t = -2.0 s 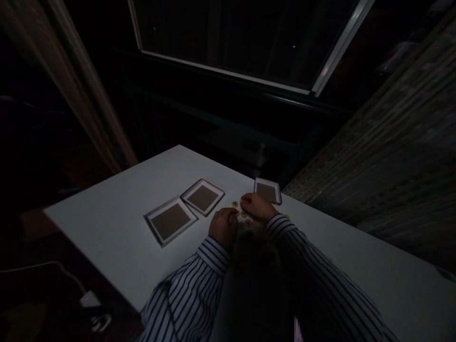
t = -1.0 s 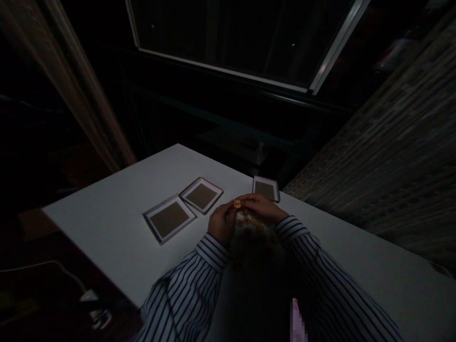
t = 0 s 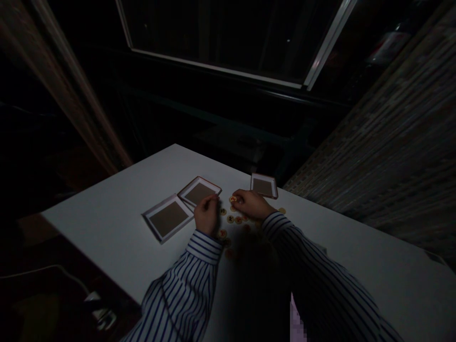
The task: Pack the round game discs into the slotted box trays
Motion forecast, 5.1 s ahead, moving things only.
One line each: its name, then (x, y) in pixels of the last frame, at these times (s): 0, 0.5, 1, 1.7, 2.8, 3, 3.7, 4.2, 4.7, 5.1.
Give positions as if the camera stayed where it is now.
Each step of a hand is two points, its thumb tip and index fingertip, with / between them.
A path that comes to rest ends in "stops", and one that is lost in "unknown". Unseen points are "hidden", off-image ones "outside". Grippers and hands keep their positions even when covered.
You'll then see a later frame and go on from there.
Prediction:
left hand: (215, 197)/(217, 196) (217, 198)/(217, 197) (224, 202)/(224, 199) (228, 206)/(230, 200) (229, 206)/(230, 200) (229, 206)/(230, 201) (228, 206)/(229, 200) (228, 207)/(229, 201) (233, 209)/(233, 203) (238, 214)/(242, 210)
right hand: (233, 203)/(233, 198) (225, 205)/(226, 202) (245, 199)/(242, 194) (240, 195)/(239, 195) (246, 191)/(242, 191) (245, 192)/(240, 190) (243, 199)/(240, 193) (241, 202)/(241, 200) (258, 206)/(257, 209) (259, 224)/(263, 220)

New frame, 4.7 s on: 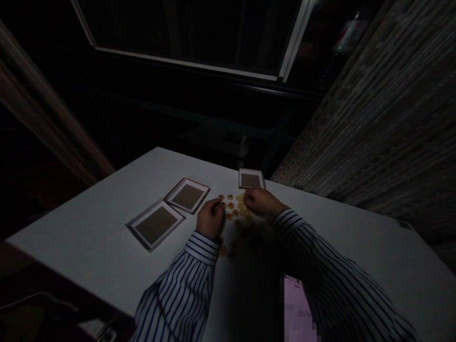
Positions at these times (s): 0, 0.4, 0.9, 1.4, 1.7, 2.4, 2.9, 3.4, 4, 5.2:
round wooden game disc: hidden hidden hidden (248, 219) (248, 214) (244, 213) (242, 212) (235, 213) (230, 216) hidden
left hand: (221, 206)/(222, 200) (227, 211)/(230, 206) (231, 213)/(234, 208) (232, 214)/(234, 208) (233, 214)/(235, 210) (243, 219)/(242, 212) (243, 218)/(241, 209) (232, 211)/(232, 208) (223, 206)/(224, 204) (237, 217)/(240, 213)
right hand: (247, 201)/(246, 203) (249, 218)/(253, 213) (251, 218)/(252, 214) (248, 221)/(248, 215) (249, 218)/(248, 213) (247, 211)/(243, 212) (246, 213)/(243, 210) (238, 219)/(234, 211) (233, 232)/(234, 224) (253, 222)/(253, 221)

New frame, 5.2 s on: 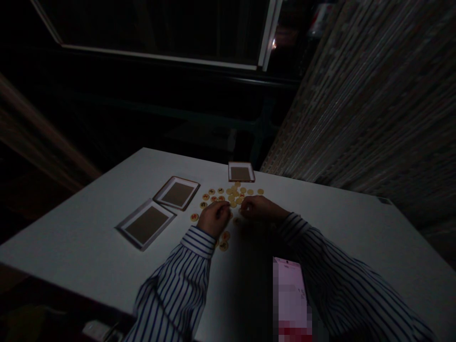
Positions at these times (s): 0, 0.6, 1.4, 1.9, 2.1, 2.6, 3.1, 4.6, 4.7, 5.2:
round wooden game disc, dark character: hidden hidden hidden hidden hidden hidden hidden (261, 204) (264, 205) (275, 207)
left hand: (227, 209)/(230, 205) (236, 215)/(236, 206) (232, 212)/(233, 205) (227, 208)/(228, 203) (227, 208)/(228, 204) (228, 210)/(230, 205) (231, 212)/(232, 207) (233, 213)/(233, 208) (233, 214)/(234, 208) (237, 211)/(236, 206)
right hand: (243, 212)/(243, 211) (239, 207)/(239, 208) (245, 209)/(237, 206) (244, 212)/(238, 209) (242, 212)/(240, 210) (248, 211)/(248, 208) (256, 217)/(251, 214) (264, 209)/(261, 201) (267, 209)/(264, 201) (279, 211)/(275, 203)

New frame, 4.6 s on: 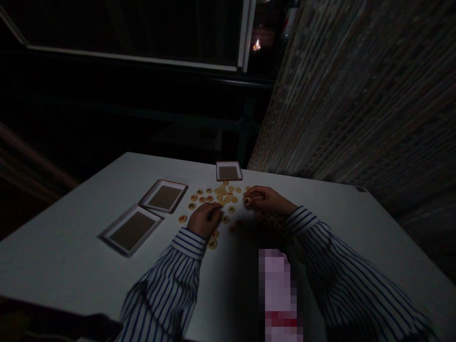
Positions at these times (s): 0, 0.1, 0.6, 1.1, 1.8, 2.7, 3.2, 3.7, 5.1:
round wooden game disc, dark character: (247, 200) (250, 201) (259, 202) (267, 202) (265, 210) hidden hidden hidden hidden
left hand: (220, 212)/(221, 206) (220, 212)/(221, 206) (224, 209)/(224, 204) (257, 207)/(254, 202) (262, 212)/(261, 210) (257, 210)/(259, 206) (258, 211)/(258, 207) (256, 210)/(257, 205) (251, 207)/(251, 208)
right hand: (250, 205)/(247, 198) (252, 205)/(249, 197) (263, 205)/(259, 198) (271, 207)/(267, 199) (270, 214)/(265, 207) (266, 216)/(261, 210) (265, 217)/(263, 212) (266, 215)/(258, 209) (269, 212)/(264, 206)

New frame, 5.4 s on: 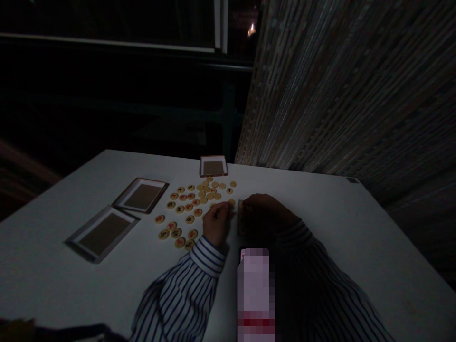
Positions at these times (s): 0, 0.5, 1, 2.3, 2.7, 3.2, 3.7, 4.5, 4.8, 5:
left hand: (230, 204)/(231, 205) (229, 204)/(230, 205) (229, 204)/(230, 205) (218, 192)/(221, 190) (218, 197)/(221, 197) (220, 180)/(221, 178) (217, 176)/(219, 176) (219, 178)/(223, 173) (222, 178)/(226, 173) (226, 180)/(229, 174)
right hand: (248, 212)/(244, 207) (247, 213)/(247, 211) (248, 212)/(248, 211) (240, 183)/(237, 179) (233, 186)/(230, 182) (235, 183)/(231, 180) (230, 183)/(226, 178) (232, 180)/(228, 175) (234, 180)/(230, 174) (237, 181)/(232, 174)

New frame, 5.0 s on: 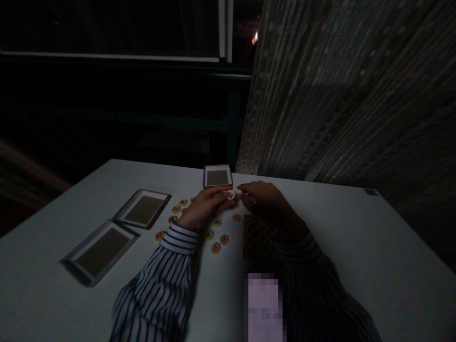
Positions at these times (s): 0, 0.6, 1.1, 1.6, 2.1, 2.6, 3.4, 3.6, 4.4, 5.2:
round wooden game disc, dark character: (231, 195) (238, 198) (243, 202) (245, 206) (248, 205) (249, 206) hidden hidden hidden hidden
left hand: (231, 195)/(233, 188) (243, 201)/(242, 196) (246, 203)/(246, 199) (246, 203)/(251, 198) (246, 204)/(247, 202) (246, 203)/(245, 201) (228, 191)/(226, 187) (226, 191)/(224, 186) (228, 195)/(228, 190) (227, 195)/(228, 191)
right hand: (242, 197)/(237, 189) (250, 199)/(244, 191) (260, 205)/(253, 200) (256, 208)/(248, 200) (251, 212)/(245, 202) (249, 213)/(245, 203) (254, 217)/(256, 212) (255, 219)/(257, 215) (253, 221)/(255, 220) (257, 219)/(256, 222)

